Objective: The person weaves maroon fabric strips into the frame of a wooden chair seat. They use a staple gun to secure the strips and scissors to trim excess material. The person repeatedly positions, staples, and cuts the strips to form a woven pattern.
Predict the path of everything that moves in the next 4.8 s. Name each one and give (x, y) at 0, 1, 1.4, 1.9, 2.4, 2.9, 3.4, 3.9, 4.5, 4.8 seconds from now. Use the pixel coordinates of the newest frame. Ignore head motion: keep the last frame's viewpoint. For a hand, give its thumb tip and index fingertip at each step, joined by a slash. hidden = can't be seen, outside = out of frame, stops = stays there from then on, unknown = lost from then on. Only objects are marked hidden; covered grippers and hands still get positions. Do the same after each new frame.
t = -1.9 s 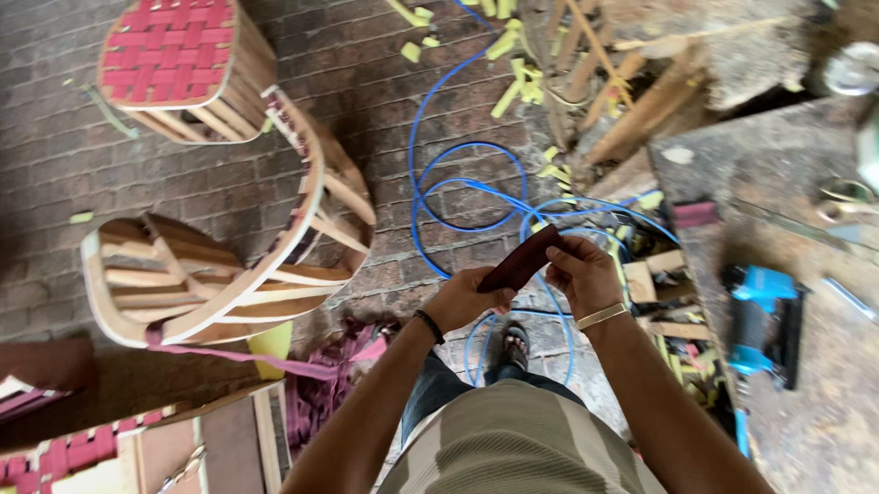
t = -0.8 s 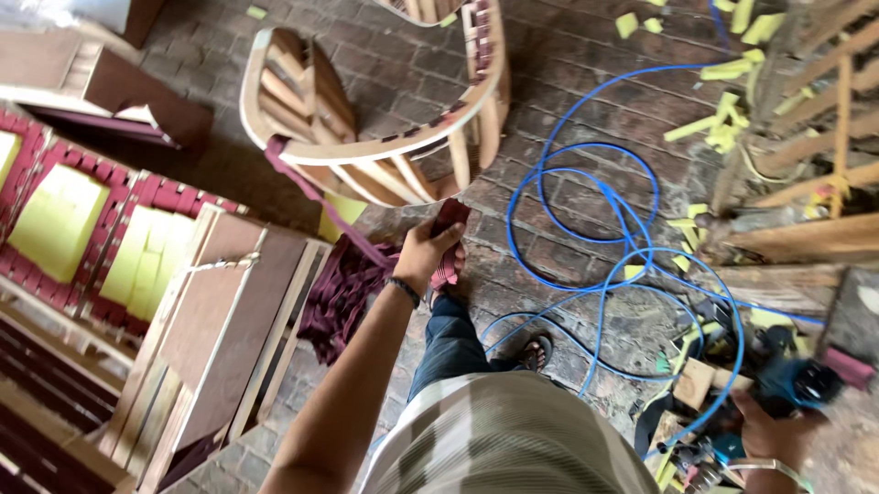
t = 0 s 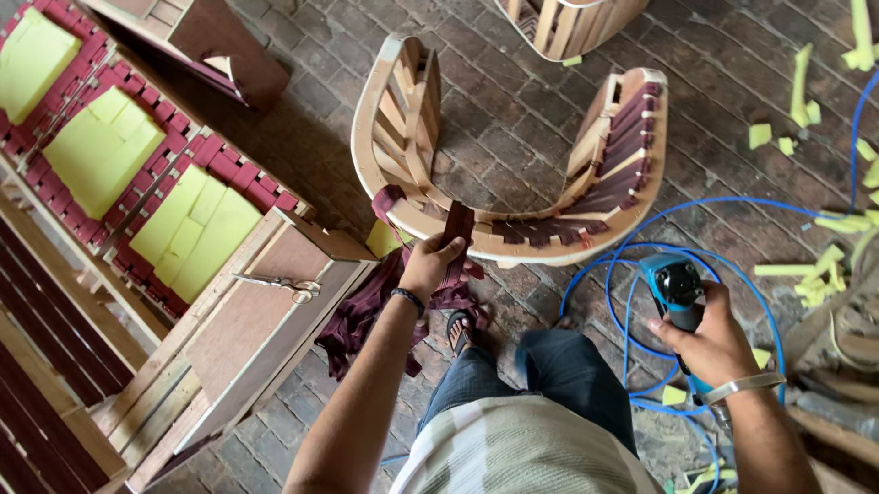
blue pneumatic staple gun: (680, 313) (548, 181) (467, 188) (496, 115) (584, 112) (534, 144) (625, 124) (525, 157) (535, 213) (543, 218)
long maroon webbing strip: (457, 228) (474, 217) (485, 235) (469, 217) (476, 215) (463, 235) (502, 234) (434, 285) (461, 342) (467, 292)
left hand: (459, 236)/(467, 238) (472, 192)/(474, 205) (488, 215)/(487, 224) (412, 303)/(403, 294) (397, 341)/(385, 329) (388, 335)/(387, 343) (368, 393)/(362, 389) (424, 317)/(422, 308) (438, 433)/(430, 398) (466, 311)/(438, 304)
right hand: (652, 319)/(689, 285) (554, 217)/(555, 185) (484, 227)/(480, 203) (531, 136)/(533, 107) (598, 128)/(608, 107) (554, 152)/(563, 128) (622, 99)/(639, 76) (545, 168)/(553, 138) (546, 236)/(557, 211) (552, 245)/(562, 217)

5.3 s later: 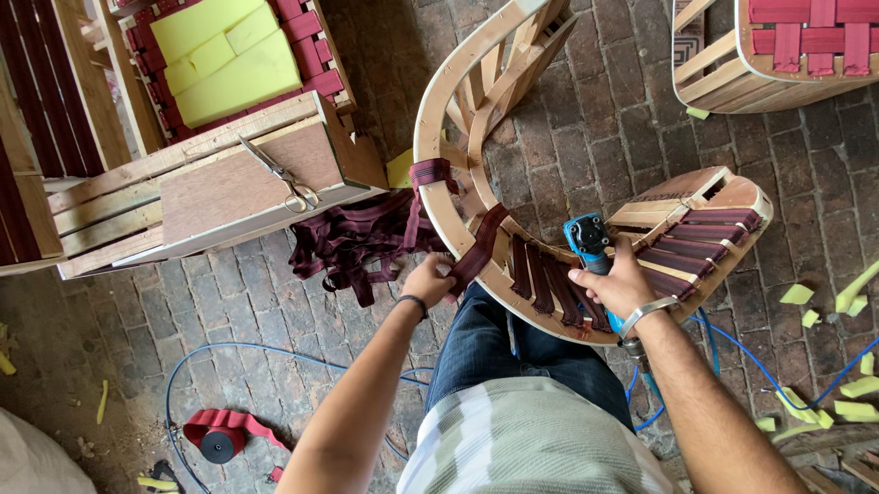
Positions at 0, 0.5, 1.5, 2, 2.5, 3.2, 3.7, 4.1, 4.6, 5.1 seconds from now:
blue pneumatic staple gun: (593, 254) (595, 251) (561, 184) (553, 190) (548, 189) (531, 181) (528, 181) stops
long maroon webbing strip: (475, 254) (463, 279) (485, 248) (475, 250) (471, 256) (481, 255) (486, 260) (489, 267) stops
left hand: (452, 282)/(445, 263) (417, 325)/(418, 321) (503, 187)/(497, 198) (497, 192)/(493, 193) (503, 198)/(493, 192) (498, 194)/(493, 193) stops
right hand: (572, 273)/(599, 243) (579, 271)/(604, 249) (563, 204)/(575, 181) (577, 195)/(561, 175) (565, 191)/(543, 186) (547, 184)/(531, 181) (543, 181)/(534, 178) stops

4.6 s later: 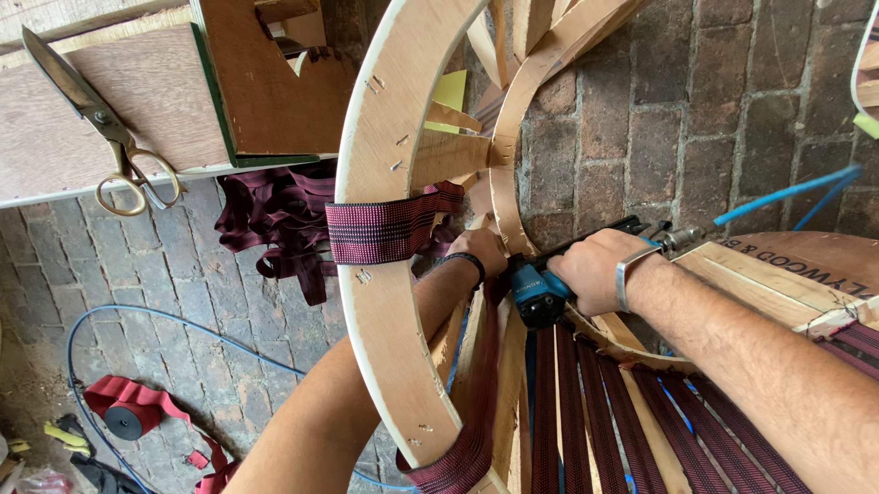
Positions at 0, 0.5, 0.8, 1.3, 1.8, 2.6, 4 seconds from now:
blue pneumatic staple gun: (554, 284) (556, 288) (590, 344) (766, 493) outside outside outside
long maroon webbing strip: (478, 391) (476, 384) (462, 367) (429, 415) (450, 354) (493, 417) (485, 362)
left hand: (502, 256)/(495, 255) (503, 256)/(503, 255) (411, 271)/(410, 265) (487, 368)/(471, 338) (473, 326)/(465, 295) (510, 414)/(486, 453) (454, 397)/(433, 387)
right hand: (587, 298)/(574, 282) (590, 300)/(576, 283) (617, 385)/(606, 328) outside/(751, 441) outside outside outside

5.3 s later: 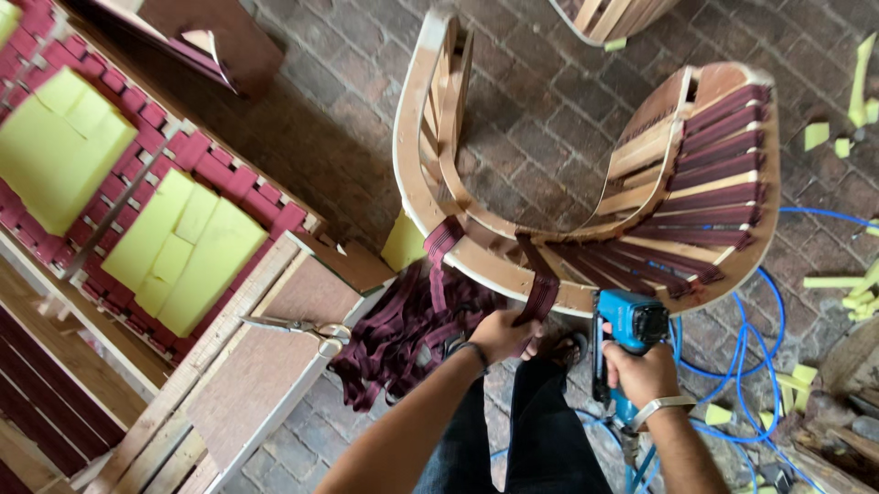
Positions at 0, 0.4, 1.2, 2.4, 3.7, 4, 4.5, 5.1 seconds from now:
blue pneumatic staple gun: (628, 343) (632, 352) outside hidden hidden hidden hidden hidden
large brass-handled scissors: (302, 329) (302, 329) (302, 329) (302, 329) (301, 294) (435, 312) (585, 321) (616, 359)
long maroon webbing strip: (540, 291) (514, 279) hidden (508, 286) (508, 286) (508, 286) (508, 286) (494, 304)
left hand: (536, 326)/(534, 332) (488, 316)/(503, 304) (708, 323)/(736, 358) (567, 413)/(584, 408) (327, 299)/(335, 307) (464, 339)/(470, 335) (590, 344)/(592, 342) (508, 330)/(474, 318)
right hand: (603, 341)/(601, 330) (605, 359)/(617, 368) outside (694, 449)/(677, 413) (489, 290)/(480, 289) (502, 328)/(491, 319) (596, 353)/(586, 343) (633, 364)/(661, 375)

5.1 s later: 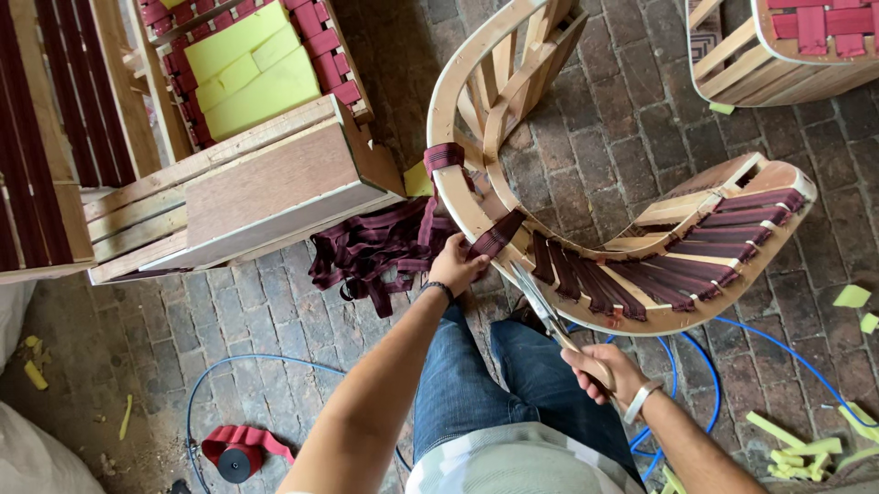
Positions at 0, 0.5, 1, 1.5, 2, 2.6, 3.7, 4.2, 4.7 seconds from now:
large brass-handled scissors: (552, 321) (542, 287) (535, 270) (529, 265) (434, 209) (346, 89) (342, 152) stops
long maroon webbing strip: (492, 239) (491, 235) (478, 241) (470, 243) (424, 247) (407, 206) (487, 175) (497, 162) hidden
left hand: (485, 257)/(465, 231) (476, 235)/(471, 238) (468, 235)/(463, 237) (459, 237)/(455, 241) (402, 233)/(408, 242) (379, 189)/(384, 195) (484, 173)/(483, 146) (562, 170)/(580, 175) (690, 285)/(692, 306)
right hand: (565, 349)/(582, 374) (558, 319)/(567, 336) (553, 301)/(566, 319) (542, 304)/(560, 320) (447, 251)/(458, 260) (383, 133)/(384, 126) (575, 217)/(574, 211) (829, 339)/(777, 258) outside

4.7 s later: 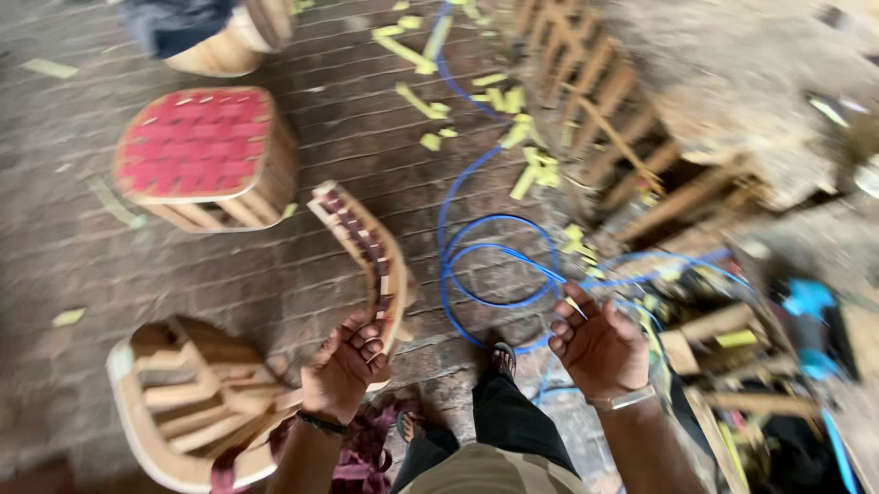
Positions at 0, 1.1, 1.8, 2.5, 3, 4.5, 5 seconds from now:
blue pneumatic staple gun: (813, 327) (762, 294) (462, 305) (344, 326) (344, 343) (343, 350) (351, 352)
long maroon webbing strip: hidden hidden (323, 419) (379, 407) (431, 437) (432, 422) (429, 417)
left hand: (335, 328)/(365, 315) (466, 331)/(478, 317) (350, 433)/(351, 418) (350, 416)/(359, 408) (394, 396)/(394, 397) (380, 391)/(384, 391) (370, 383)/(373, 382)
right hand: (616, 302)/(570, 286) (728, 315)/(782, 302) (488, 322)/(474, 289) (384, 327)/(367, 309) (379, 338)/(361, 327) (372, 323)/(352, 345) (377, 331)/(362, 351)

